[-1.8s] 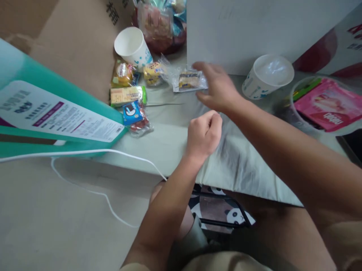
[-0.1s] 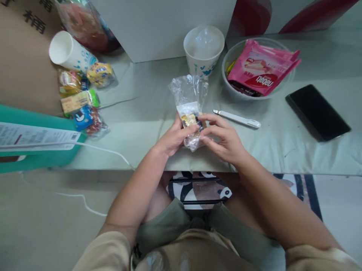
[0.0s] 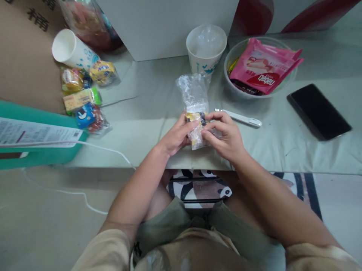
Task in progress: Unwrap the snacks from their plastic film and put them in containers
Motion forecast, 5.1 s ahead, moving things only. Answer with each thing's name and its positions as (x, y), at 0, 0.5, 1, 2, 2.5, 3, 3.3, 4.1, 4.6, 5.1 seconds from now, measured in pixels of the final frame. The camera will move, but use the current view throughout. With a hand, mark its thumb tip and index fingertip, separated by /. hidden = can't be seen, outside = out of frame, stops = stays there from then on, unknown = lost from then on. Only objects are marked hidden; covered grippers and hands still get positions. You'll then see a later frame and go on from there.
white and yellow snack packets: (195, 123) (200, 134) (181, 112) (171, 103) (195, 124) (188, 124) (188, 127) (183, 123) (190, 122) (271, 74)
clear plastic film: (193, 105) (202, 123) (179, 110) (169, 102) (192, 122) (174, 117) (189, 129) (178, 144) (167, 136) (179, 131)
white utility knife: (239, 117) (239, 117) (239, 117) (196, 126) (221, 114) (221, 118) stops
left hand: (200, 120)/(198, 114) (205, 150)/(204, 120) (184, 109)/(181, 113) (170, 102)/(166, 99) (185, 115)/(173, 105) (149, 110)/(147, 111) (169, 114)/(162, 101) (160, 135)/(152, 147) (148, 127)/(143, 134) (145, 119)/(139, 128)
right hand: (203, 130)/(202, 133) (196, 135)/(196, 109) (219, 122)/(211, 117) (196, 131)/(198, 137) (223, 118)/(218, 108) (217, 131)/(212, 134) (216, 128)/(216, 122) (190, 136)/(185, 131) (190, 135)/(186, 112) (267, 83)/(262, 82)

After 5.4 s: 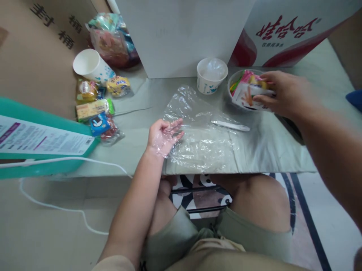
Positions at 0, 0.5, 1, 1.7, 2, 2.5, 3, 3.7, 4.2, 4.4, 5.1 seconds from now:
clear plastic film: (196, 135) (199, 134) (202, 131) (206, 136) (200, 134) (214, 136) (206, 135) (206, 137) (206, 139) (202, 138) (196, 129)
left hand: (169, 124)/(161, 132) (172, 123)/(164, 130) (173, 123)/(166, 131) (172, 123)/(164, 131) (172, 122)/(165, 130) (185, 140)/(184, 119) (174, 118)/(168, 127) (173, 122)/(172, 128) (174, 126)/(169, 120) (174, 123)/(171, 123) (188, 129)/(191, 129)
right hand: (252, 97)/(259, 77) (249, 99)/(256, 81) (258, 101)/(256, 92) (275, 99)/(281, 85) (229, 151)/(228, 141) (254, 152)/(254, 157) (243, 153)/(243, 163) (238, 141)/(241, 135) (243, 140)/(249, 129) (228, 138)/(236, 117) (200, 130)/(200, 130)

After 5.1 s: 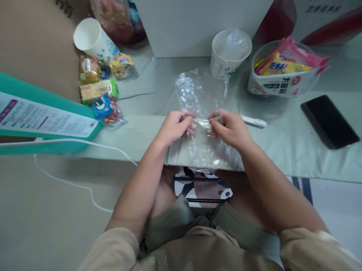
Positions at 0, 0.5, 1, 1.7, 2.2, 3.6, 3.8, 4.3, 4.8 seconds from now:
clear plastic film: (203, 120) (213, 136) (217, 123) (216, 119) (220, 115) hidden hidden hidden hidden
red-brown snack packet: (114, 114) (114, 114) (114, 114) (114, 114) (114, 114) (114, 114) (114, 114) (114, 114) (118, 108)
left hand: (194, 119)/(197, 119) (191, 104)/(194, 119) (210, 126)/(207, 121) (201, 117)/(197, 110) (222, 119)/(218, 116) unknown
right hand: (207, 121)/(207, 122) (229, 126)/(226, 131) (223, 124)/(226, 121) (229, 119)/(234, 113) (230, 122)/(224, 121) (239, 99)/(233, 108) (232, 102)/(226, 109) (200, 124)/(199, 122) (188, 133)/(188, 134)

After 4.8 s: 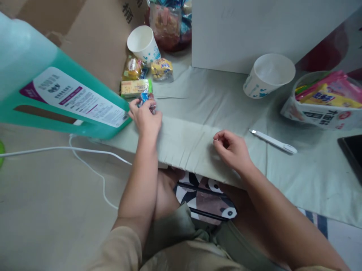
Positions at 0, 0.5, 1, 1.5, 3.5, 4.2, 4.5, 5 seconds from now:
white utility knife: (274, 142) (274, 142) (274, 142) (274, 142) (260, 129) (270, 134) stops
blue snack packet: (144, 99) (227, 131) (240, 127) (237, 125) hidden (223, 144) (227, 144) (224, 140)
red-brown snack packet: (152, 105) (219, 130) (236, 124) (234, 123) hidden (225, 139) (230, 138) (230, 136)
clear plastic film: (148, 103) (223, 130) (238, 124) (236, 121) hidden (223, 132) (229, 132) (230, 132)
left hand: (160, 112)/(157, 106) (215, 128)/(218, 118) (229, 118)/(224, 121) (216, 104)/(214, 110) unknown
right hand: (215, 142)/(214, 143) (237, 135)/(236, 119) (233, 131)/(240, 126) (234, 132)/(241, 126) (265, 134)/(260, 134) (235, 155)/(228, 153) (236, 154)/(231, 138) (236, 148)/(230, 137)

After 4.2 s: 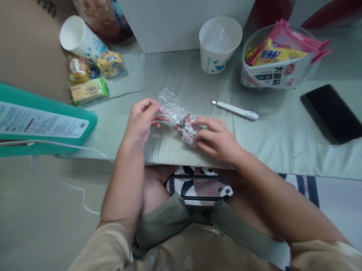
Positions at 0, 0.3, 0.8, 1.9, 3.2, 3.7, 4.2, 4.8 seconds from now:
blue snack packet: (188, 131) (192, 130) (189, 127) (192, 126) (272, 77) (254, 29) (252, 48) (252, 41)
red-brown snack packet: (184, 126) (188, 124) (189, 122) (187, 114) (358, 54) outside (271, 30) (328, 6)
clear plastic film: (179, 119) (185, 117) (187, 118) (186, 117) (176, 96) (174, 91) (176, 90) (180, 90)
left hand: (163, 104)/(157, 109) (170, 106)/(166, 104) (182, 110)/(175, 101) (175, 125)/(171, 132) (149, 94)/(147, 99) (149, 91)/(147, 96) (151, 91)/(149, 96) (155, 89)/(153, 94)
right hand: (197, 140)/(191, 139) (197, 139)/(190, 124) (198, 133)/(192, 123) (210, 125)/(208, 134) (298, 62)/(335, 37) (273, 28)/(255, 15) outside (298, 32)/(301, 15)

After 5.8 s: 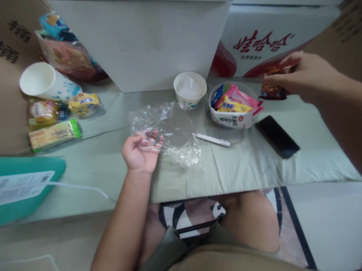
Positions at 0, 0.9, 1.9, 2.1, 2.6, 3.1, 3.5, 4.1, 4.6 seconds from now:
red-brown snack packet: (276, 82) (272, 105) (265, 110) stops
clear plastic film: (166, 134) (164, 134) (156, 144) (155, 148) (165, 158) (170, 165) (173, 167) (164, 165) (176, 156)
left hand: (141, 135)/(140, 138) (138, 137)/(137, 141) (129, 146)/(129, 147) (124, 157)/(122, 159) (160, 191)/(159, 159) (147, 171)/(143, 180) (141, 167)/(132, 180) (131, 150)/(135, 161) (138, 144)/(138, 159)
right hand: (261, 83)/(268, 76) (254, 115)/(275, 100) (186, 178)/(179, 163) (190, 163)/(186, 165) (208, 161)/(202, 159) (230, 166)/(196, 162) (197, 157)/(195, 153) (196, 205)/(188, 171) (208, 159)/(211, 142)

